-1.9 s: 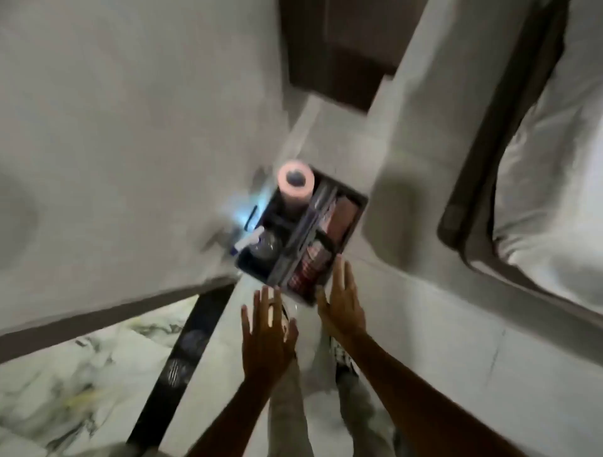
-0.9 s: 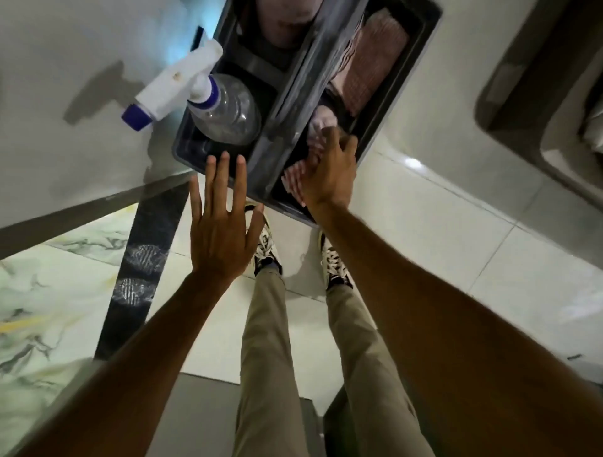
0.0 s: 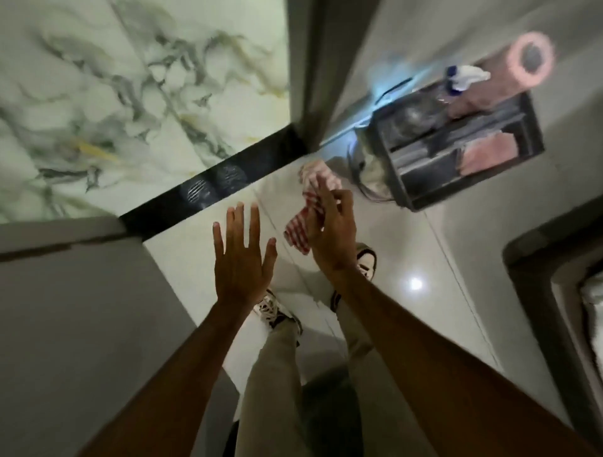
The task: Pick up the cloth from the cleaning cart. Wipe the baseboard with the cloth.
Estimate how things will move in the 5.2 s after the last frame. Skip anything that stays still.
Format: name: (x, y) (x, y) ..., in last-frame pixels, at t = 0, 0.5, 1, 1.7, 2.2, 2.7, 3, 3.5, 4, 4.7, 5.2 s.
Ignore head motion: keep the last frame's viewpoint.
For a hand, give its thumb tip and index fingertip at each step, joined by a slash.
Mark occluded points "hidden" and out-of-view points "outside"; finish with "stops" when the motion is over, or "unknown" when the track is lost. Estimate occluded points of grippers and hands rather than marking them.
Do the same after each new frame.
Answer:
red and white checked cloth: (314, 201) (258, 178) (270, 145) (262, 149) (261, 150) (266, 145) (276, 163) (267, 163) (252, 174) (227, 163) (217, 168)
left hand: (274, 236)/(250, 208) (239, 229)/(226, 213) (263, 212)/(259, 194) (260, 212)/(255, 195) (255, 208)/(247, 193) (247, 215)/(238, 200) (246, 215)/(237, 200) (239, 218)/(228, 204) (231, 221)/(217, 208) (221, 229)/(206, 219) (208, 237)/(192, 229)
right hand: (310, 208)/(324, 176) (258, 177)/(263, 164) (268, 158)/(273, 141) (265, 163)/(266, 148) (258, 157)/(259, 141) (258, 155)/(266, 138) (273, 175)/(278, 161) (263, 175)/(269, 158) (249, 188)/(252, 172) (219, 174)/(224, 159) (211, 181)/(214, 165)

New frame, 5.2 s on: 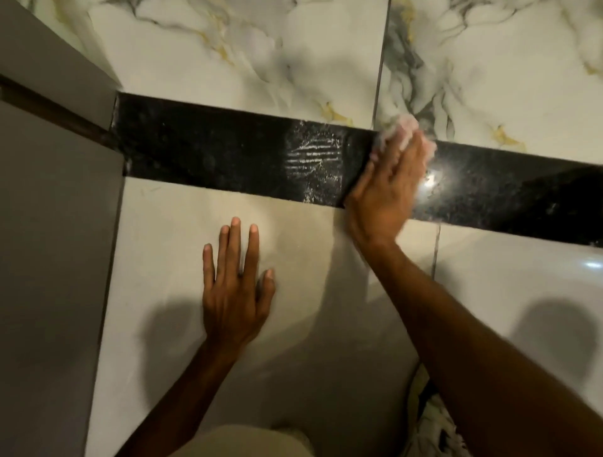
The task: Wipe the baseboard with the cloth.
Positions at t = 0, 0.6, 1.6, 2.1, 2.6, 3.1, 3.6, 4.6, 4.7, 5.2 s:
red and white checked cloth: (403, 141) (299, 116) (333, 114) (257, 115) (214, 100) (212, 101) (365, 120) (595, 189) (563, 159) (577, 182)
left hand: (266, 266)/(247, 227) (258, 261)/(234, 226) (222, 253)/(190, 225) (203, 250)/(172, 223) (198, 246)/(165, 219) (199, 246)/(161, 221) (279, 244)/(255, 207) (401, 265)/(405, 221) (400, 265)/(404, 221) (402, 267)/(410, 225)
right hand: (372, 157)/(407, 129) (282, 142)/(295, 98) (313, 139)/(331, 97) (242, 145)/(253, 101) (199, 126)/(206, 80) (207, 134)/(203, 85) (346, 157)/(361, 110) (559, 197)/outside (530, 177)/(566, 152) (543, 205)/(586, 174)

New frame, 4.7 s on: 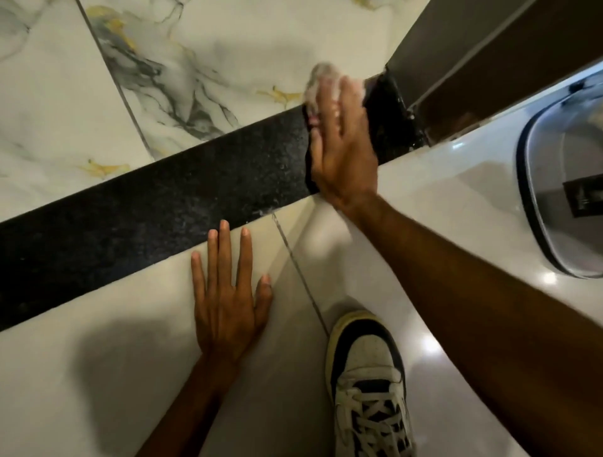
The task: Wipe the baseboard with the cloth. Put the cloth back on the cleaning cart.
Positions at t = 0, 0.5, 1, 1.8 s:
red and white checked cloth: (332, 94) (356, 108) outside hidden
right hand: (316, 126)/(332, 85) (345, 143)/(358, 96) outside unknown

